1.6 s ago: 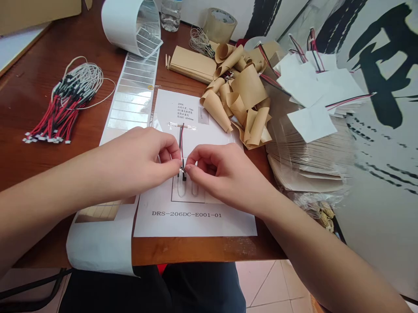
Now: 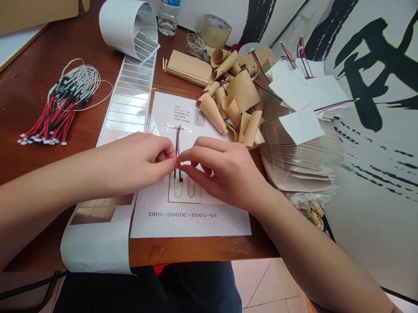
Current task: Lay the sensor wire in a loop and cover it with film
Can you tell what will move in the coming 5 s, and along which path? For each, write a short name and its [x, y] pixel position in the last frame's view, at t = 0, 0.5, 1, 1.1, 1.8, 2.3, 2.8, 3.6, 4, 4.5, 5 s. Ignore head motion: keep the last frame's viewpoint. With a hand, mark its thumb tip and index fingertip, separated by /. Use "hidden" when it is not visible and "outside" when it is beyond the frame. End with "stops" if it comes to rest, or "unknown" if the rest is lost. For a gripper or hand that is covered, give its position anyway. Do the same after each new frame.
small silver foil tape piece: [178, 165] [176, 171] hidden hidden hidden hidden hidden [173, 182] stops
left hand: [178, 165]/[166, 172] [175, 168]/[163, 176] [171, 178]/[162, 183] [171, 179]/[160, 183] [171, 178]/[159, 185] [168, 175]/[161, 184] [164, 174]/[161, 184] [172, 173]/[162, 181] [172, 172]/[164, 182] [171, 173]/[162, 181] [172, 174]/[160, 179]
right hand: [187, 162]/[182, 167] [184, 170]/[179, 177] [182, 180]/[180, 190] [184, 181]/[180, 191] [186, 185]/[181, 194] [180, 184]/[182, 193] [179, 183]/[183, 192] [177, 179]/[182, 184] [178, 178]/[182, 183] [180, 180]/[183, 185] [180, 181]/[185, 186]

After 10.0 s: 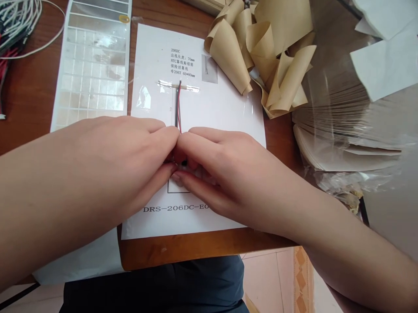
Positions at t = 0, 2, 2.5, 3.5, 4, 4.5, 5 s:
small silver foil tape piece: [175, 163] [171, 162] [170, 161] [162, 157] [173, 154] [179, 140] [180, 135]
left hand: [172, 159]/[147, 168] [172, 165]/[147, 165] [173, 165]/[146, 158] [178, 168]/[146, 156] [175, 163]/[155, 153] [168, 167]/[166, 141] [169, 166]/[166, 141]
right hand: [180, 166]/[181, 172] [178, 165]/[181, 171] [179, 157]/[190, 169] [208, 72]/[231, 100] [228, 64]/[255, 85] [252, 35]/[277, 54] [183, 145]/[194, 157]

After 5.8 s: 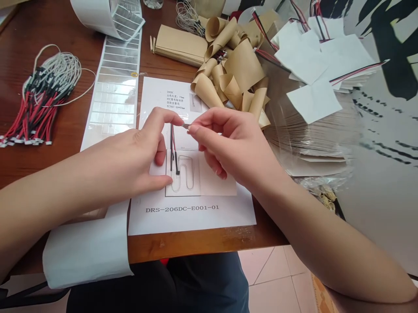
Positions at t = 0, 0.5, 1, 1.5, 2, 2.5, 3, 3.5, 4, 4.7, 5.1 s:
small silver foil tape piece: [186, 126] [187, 133] [197, 123] [183, 141] [181, 149] [180, 142] [178, 151] [174, 157] [177, 148] [178, 158] [177, 149]
left hand: [168, 175]/[176, 130] [171, 176]/[173, 142] [171, 178]/[168, 161] [177, 155]/[170, 151] [177, 149]/[167, 153] [173, 146]/[166, 151] [169, 148]/[166, 154] [169, 156]/[157, 160] [175, 151]/[163, 157] [176, 157]/[163, 173] [170, 145]/[165, 157]
right hand: [185, 128]/[195, 138] [184, 141]/[196, 143] [197, 127]/[206, 134] [187, 144]/[190, 151] [185, 149]/[187, 157] [182, 145]/[185, 148] [178, 153]/[187, 158] [178, 160]/[180, 162] [181, 142]/[191, 147] [171, 159]/[185, 163] [179, 150]/[186, 158]

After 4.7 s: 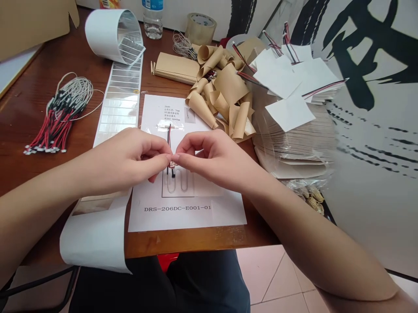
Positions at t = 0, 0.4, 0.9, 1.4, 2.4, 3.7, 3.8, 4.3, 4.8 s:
small silver foil tape piece: [172, 163] [173, 155] [171, 156] [170, 152] [170, 170] [169, 173] stops
left hand: [171, 161]/[160, 176] [166, 152]/[163, 162] [169, 156]/[162, 164] [166, 153]/[159, 161] [167, 170]/[146, 179] [166, 171]/[154, 173] stops
right hand: [166, 163]/[179, 167] [174, 156]/[179, 162] [167, 156]/[175, 162] [167, 155]/[175, 149] [170, 171]/[177, 179] [171, 168]/[179, 181] [171, 168]/[180, 181] [167, 160]/[179, 169] [165, 166]/[177, 172]

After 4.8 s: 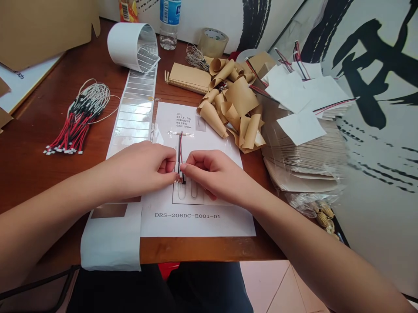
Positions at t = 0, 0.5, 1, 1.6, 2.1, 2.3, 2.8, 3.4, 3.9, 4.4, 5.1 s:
left hand: [175, 177]/[163, 177] [177, 185]/[166, 177] stops
right hand: [178, 171]/[190, 178] [181, 186]/[185, 185] [186, 182]/[187, 186] [183, 186]/[188, 187] [185, 187]/[188, 188] [185, 188]/[189, 188] [187, 193]/[192, 192] [178, 180]/[192, 185] [177, 180]/[186, 187] stops

